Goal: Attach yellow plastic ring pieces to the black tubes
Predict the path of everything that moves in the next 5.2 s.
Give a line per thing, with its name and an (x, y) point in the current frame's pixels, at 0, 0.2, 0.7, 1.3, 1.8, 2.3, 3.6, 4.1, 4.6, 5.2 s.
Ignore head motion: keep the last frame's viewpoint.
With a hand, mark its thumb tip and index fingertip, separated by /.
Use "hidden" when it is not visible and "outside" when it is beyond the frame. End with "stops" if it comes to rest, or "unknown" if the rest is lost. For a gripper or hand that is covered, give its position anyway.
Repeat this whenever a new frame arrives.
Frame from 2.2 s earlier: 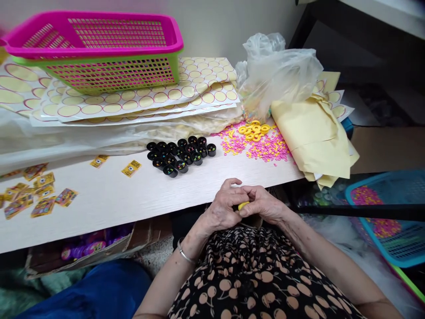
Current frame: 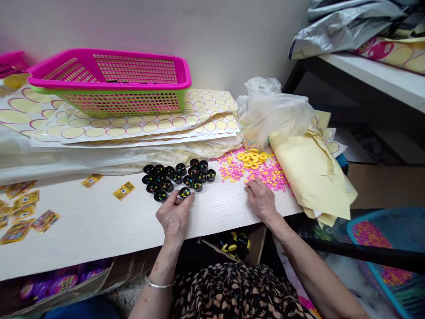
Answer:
black tube: (184, 193) (203, 204) (220, 205) (217, 206) (216, 207) (219, 205) (218, 206) (217, 206) (216, 207) (219, 203)
left hand: (192, 194)/(185, 191) (208, 206)/(204, 201) (226, 210)/(223, 200) (227, 209)/(225, 203) (222, 209)/(224, 208) (225, 209)/(224, 204) (226, 209)/(223, 204) (226, 210)/(225, 205) (224, 210)/(224, 206) (223, 209)/(222, 203)
right hand: (249, 187)/(246, 189) (245, 192)/(242, 196) (240, 198)/(236, 202) (226, 203)/(222, 207) (226, 206)/(221, 208) (233, 191)/(230, 191) (241, 187)/(239, 191) (226, 204)/(223, 209) (224, 205)/(221, 212) (254, 163)/(254, 163)

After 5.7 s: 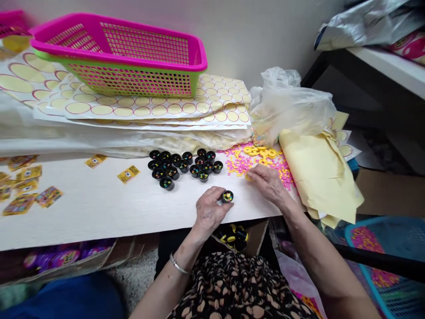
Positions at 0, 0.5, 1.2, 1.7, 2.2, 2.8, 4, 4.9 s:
black tube: (227, 197) (226, 196) (224, 197) (228, 197) (228, 201) (227, 202) (219, 197) (217, 198)
yellow plastic ring piece: (249, 176) (243, 191) (229, 196) (230, 194) (228, 198) (227, 199) (220, 193) (219, 195)
left hand: (230, 203)/(228, 195) (231, 202)/(229, 197) (224, 202)/(228, 193) (229, 190)/(230, 196) (227, 189)/(228, 195) (227, 190)/(230, 192) (228, 201)/(225, 197) (226, 202)/(224, 197)
right hand: (249, 173)/(247, 178) (239, 196)/(241, 191) (224, 202)/(222, 197) (223, 198)/(225, 195) (229, 187)/(227, 194) (228, 188)/(225, 193) (222, 192)/(219, 190) (218, 201)/(214, 191)

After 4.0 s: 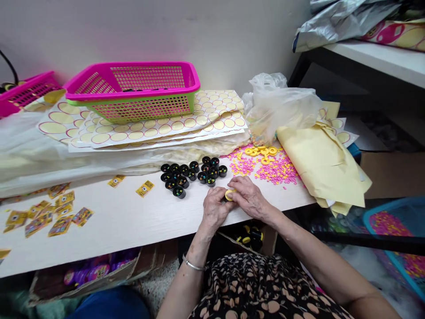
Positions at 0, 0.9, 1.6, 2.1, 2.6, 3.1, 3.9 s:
black tube: (228, 198) (226, 199) (229, 198) (229, 200) (229, 200) (243, 215) (281, 243)
yellow plastic ring piece: (228, 194) (228, 196) (230, 195) (230, 197) (230, 197) (246, 212) (283, 240)
left hand: (237, 201)/(233, 197) (235, 202)/(232, 197) (228, 191)/(233, 192) (228, 190)/(231, 194) (228, 191)/(231, 194) (255, 222)/(251, 206) (281, 243)/(287, 243)
right hand: (230, 193)/(227, 191) (227, 201)/(222, 192) (226, 199)/(228, 183) (229, 187)/(230, 196) (228, 187)/(228, 196) (266, 199)/(248, 206) (282, 254)/(270, 226)

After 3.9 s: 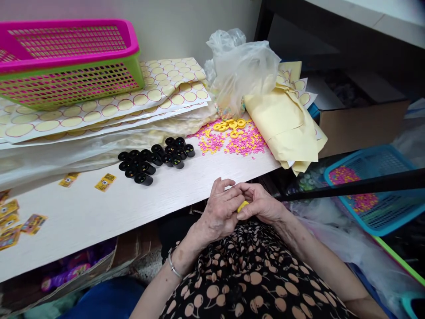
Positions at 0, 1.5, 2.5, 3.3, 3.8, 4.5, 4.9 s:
black tube: (142, 179) (149, 183) (205, 170) stops
left hand: (243, 210)/(248, 208) (158, 181)/(147, 180) (208, 174)/(205, 169) (208, 175)/(206, 169) (211, 174)/(208, 168) (205, 174)/(207, 169) (210, 173)/(207, 168)
right hand: (238, 219)/(230, 196) (235, 196)/(231, 199) (238, 163)/(236, 168) (228, 164)/(227, 168) (219, 163)/(217, 167) (205, 169)/(205, 174) (219, 165)/(216, 167)

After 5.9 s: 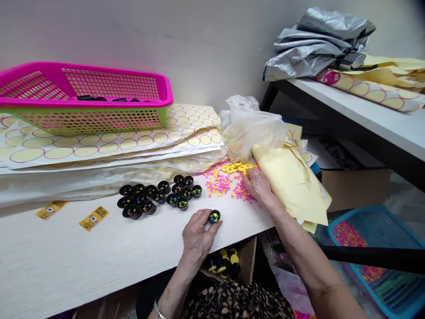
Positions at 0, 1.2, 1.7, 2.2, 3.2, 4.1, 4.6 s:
black tube: (214, 216) (216, 217) (213, 219) (213, 220) (217, 224) (216, 218) (215, 224)
yellow plastic ring piece: hidden (228, 208) (215, 216) (216, 216) (219, 221) (217, 214) (217, 220)
left hand: (218, 221)/(216, 215) (220, 222)/(218, 215) (214, 224)/(218, 218) (209, 216)/(215, 214) (216, 210)/(218, 217) (220, 206)/(215, 218) (219, 205)/(214, 219)
right hand: (247, 177)/(247, 177) (225, 214)/(224, 210) (215, 222)/(212, 220) (213, 222)/(210, 222) (216, 208)/(215, 213) (212, 221)/(215, 216) (216, 211)/(215, 216)

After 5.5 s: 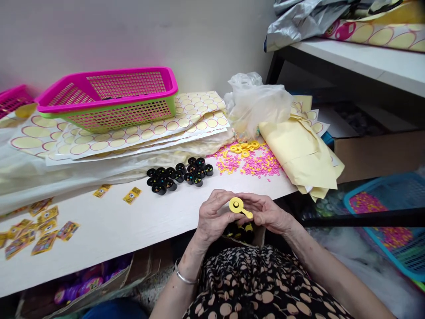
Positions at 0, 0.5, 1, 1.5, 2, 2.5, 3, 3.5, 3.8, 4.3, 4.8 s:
black tube: (235, 208) (246, 221) (247, 227) (248, 228) hidden hidden hidden hidden hidden hidden hidden
yellow plastic ring piece: (237, 206) (247, 218) (248, 224) (249, 231) hidden hidden hidden hidden hidden hidden hidden
black tube: (198, 182) (198, 182) (198, 182) (198, 182) (196, 181) (218, 190) stops
left hand: (242, 215)/(238, 198) (249, 222)/(252, 215) (248, 225)/(252, 220) (222, 216)/(223, 206) (202, 182)/(198, 191) (223, 193)/(217, 194) stops
right hand: (252, 220)/(237, 196) (247, 229)/(240, 205) (245, 227)/(240, 209) (245, 237)/(237, 225) (251, 232)/(240, 227) (226, 176)/(224, 180) (226, 185)/(225, 191) (230, 181)/(229, 186) (229, 182)/(226, 186) (220, 188)/(219, 193) (228, 177)/(226, 177)

